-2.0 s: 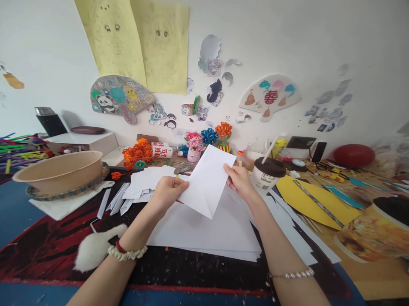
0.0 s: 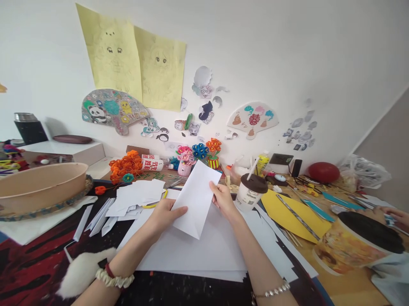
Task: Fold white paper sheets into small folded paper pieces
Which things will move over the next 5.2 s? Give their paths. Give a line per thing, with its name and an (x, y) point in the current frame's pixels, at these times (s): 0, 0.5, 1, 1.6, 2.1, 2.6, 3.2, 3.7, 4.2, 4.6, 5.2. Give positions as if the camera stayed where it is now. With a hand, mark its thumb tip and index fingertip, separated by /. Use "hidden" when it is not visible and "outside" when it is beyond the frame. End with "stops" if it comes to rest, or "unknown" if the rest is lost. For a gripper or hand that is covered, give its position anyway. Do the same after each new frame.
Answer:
folded white paper sheet: (195, 199) (187, 184) (185, 183) (189, 176) (186, 180) (179, 177) (178, 179) (179, 179) (177, 184) (175, 191) (179, 192)
left hand: (191, 209)/(187, 217) (184, 196)/(181, 205) (184, 200)/(182, 203) (193, 206)/(187, 213) (187, 203)/(183, 210) (187, 200)/(184, 207) (184, 197)/(179, 204) (185, 197)/(178, 206) (174, 190)/(166, 200) (163, 186)/(153, 195) (150, 178)/(147, 187)
right hand: (210, 182)/(213, 195) (190, 208)/(196, 213) (191, 209)/(196, 213) (199, 196)/(204, 204) (198, 198)/(204, 206) (199, 189)/(202, 197) (193, 197)/(202, 207) (184, 205)/(184, 203) (181, 213)/(184, 212) (180, 221)/(187, 221) (188, 222)/(198, 224)

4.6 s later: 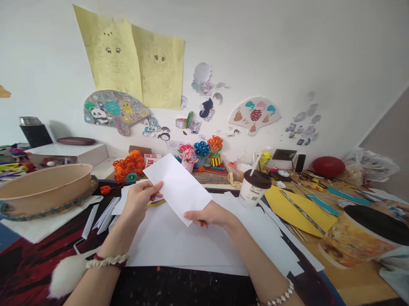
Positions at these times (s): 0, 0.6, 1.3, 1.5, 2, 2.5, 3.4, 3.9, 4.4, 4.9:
folded white paper sheet: (178, 188) (182, 190) (184, 185) (183, 188) (181, 181) (171, 184) (181, 179) (189, 184) (198, 181) (201, 178)
left hand: (167, 183)/(157, 193) (153, 176)/(151, 185) (195, 198)/(190, 205) (181, 187)/(169, 205) (182, 187)/(172, 207) (192, 197)/(187, 208) (187, 195)/(181, 206) (194, 199)/(189, 211) (190, 197)/(185, 209) (171, 189)/(167, 196)
right hand: (184, 217)/(191, 218) (192, 218)/(202, 220) (192, 211)/(194, 212) (192, 214)/(198, 216) (198, 201)/(195, 195) (196, 197)/(198, 204) (205, 191)/(205, 197) (194, 199)/(194, 208) (201, 195)/(205, 206) (202, 192)/(203, 199)

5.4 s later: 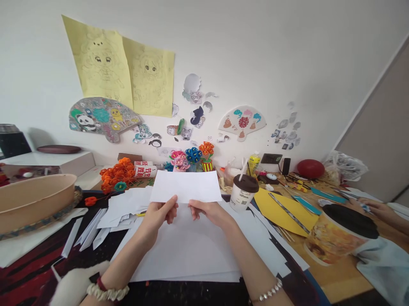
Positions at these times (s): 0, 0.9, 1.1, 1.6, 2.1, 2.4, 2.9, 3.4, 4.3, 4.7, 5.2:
folded white paper sheet: (187, 187) (170, 185) (169, 184) (165, 183) (183, 198) (186, 214) (176, 237) (167, 245) (168, 246) (171, 245) (183, 223)
left hand: (179, 197)/(177, 211) (172, 197)/(171, 210) (171, 196)/(170, 209) (167, 195)/(166, 209) (174, 202)/(163, 225) (172, 194)/(164, 214) (175, 201)/(165, 217) (173, 208)/(173, 216) (180, 207)/(180, 211) (180, 207)/(181, 212) (171, 208)/(172, 213)
right hand: (191, 202)/(190, 209) (198, 195)/(197, 198) (199, 194)/(199, 197) (201, 194)/(200, 198) (205, 184)/(192, 194) (197, 199)/(193, 204) (207, 185)/(197, 199) (191, 195)/(188, 197) (186, 202)/(186, 205) (190, 199)/(189, 202) (204, 189)/(203, 191)

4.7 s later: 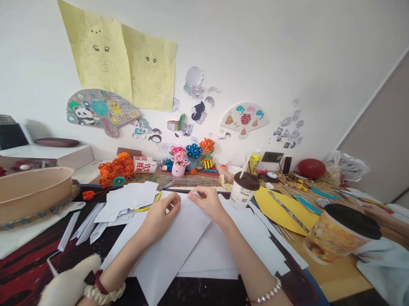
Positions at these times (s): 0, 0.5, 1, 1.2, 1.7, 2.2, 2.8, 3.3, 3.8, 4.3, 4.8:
folded white paper sheet: (169, 241) (182, 219) (184, 212) (183, 211) (169, 209) (172, 218) (176, 223) (171, 223) (174, 232) (178, 238) (175, 232)
left hand: (179, 203)/(180, 208) (169, 203)/(170, 209) (160, 200)/(160, 205) (157, 199)/(156, 203) (149, 191)/(149, 195) (156, 195)/(161, 192) (168, 204)/(173, 210) (160, 202)/(169, 206) (162, 206)/(172, 210) (165, 206)/(174, 212) (161, 203)/(170, 208)
right hand: (189, 195)/(188, 198) (203, 186)/(203, 188) (207, 183)/(207, 185) (206, 183)/(207, 186) (192, 198)/(193, 187) (182, 203)/(178, 199) (181, 204)/(178, 206) (184, 205)/(183, 207) (184, 213)/(184, 218) (187, 214)/(190, 220) (189, 213)/(190, 218)

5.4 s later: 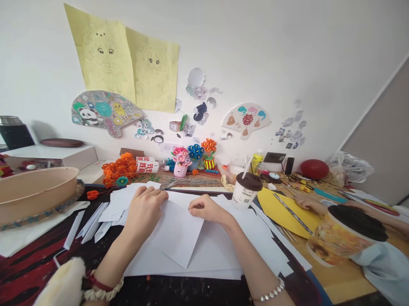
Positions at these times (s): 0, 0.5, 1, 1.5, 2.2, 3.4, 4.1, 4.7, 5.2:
folded white paper sheet: (174, 224) (168, 218) (177, 199) (183, 201) (181, 211) (169, 249) (188, 256) (193, 228) (183, 220)
left hand: (156, 202)/(166, 204) (148, 199)/(159, 198) (154, 188)/(158, 188) (166, 194)/(166, 196) (174, 195)/(172, 204) (186, 210)/(188, 212) (184, 212)/(185, 216) (180, 216)/(180, 221) (156, 211)/(154, 216)
right hand: (193, 214)/(194, 218) (203, 208)/(202, 213) (199, 199)/(197, 203) (203, 191)/(200, 201) (197, 198)/(200, 206) (189, 207)/(185, 204) (194, 198)/(185, 193) (208, 187)/(205, 182) (208, 186)/(205, 182)

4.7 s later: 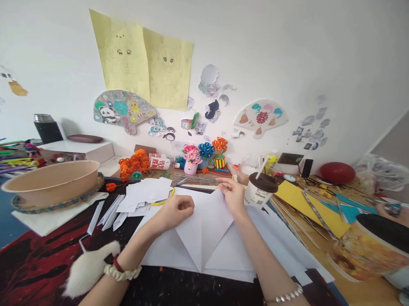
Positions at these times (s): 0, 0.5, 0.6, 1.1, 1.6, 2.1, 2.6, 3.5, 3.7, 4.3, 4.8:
folded white paper sheet: (203, 224) (194, 215) (194, 216) (189, 205) (186, 208) (188, 224) (190, 224) (190, 224) (190, 225) (186, 222) (183, 217)
left hand: (191, 212)/(191, 216) (168, 205)/(167, 210) (168, 206)/(166, 211) (172, 187)/(172, 189) (175, 194)/(177, 202) (187, 201)/(189, 208) (183, 202)/(188, 210) (185, 201)/(188, 208) (185, 200)/(189, 207) (184, 197)/(186, 204) (180, 195)/(183, 202)
right hand: (219, 185)/(216, 180) (219, 184)/(216, 180) (219, 184)/(216, 181) (216, 184)/(214, 182) (205, 194)/(203, 190) (196, 203)/(194, 204) (196, 205)/(196, 206) (196, 205)/(196, 205) (197, 205)/(197, 205) (200, 205)/(200, 205) (202, 203)/(203, 203)

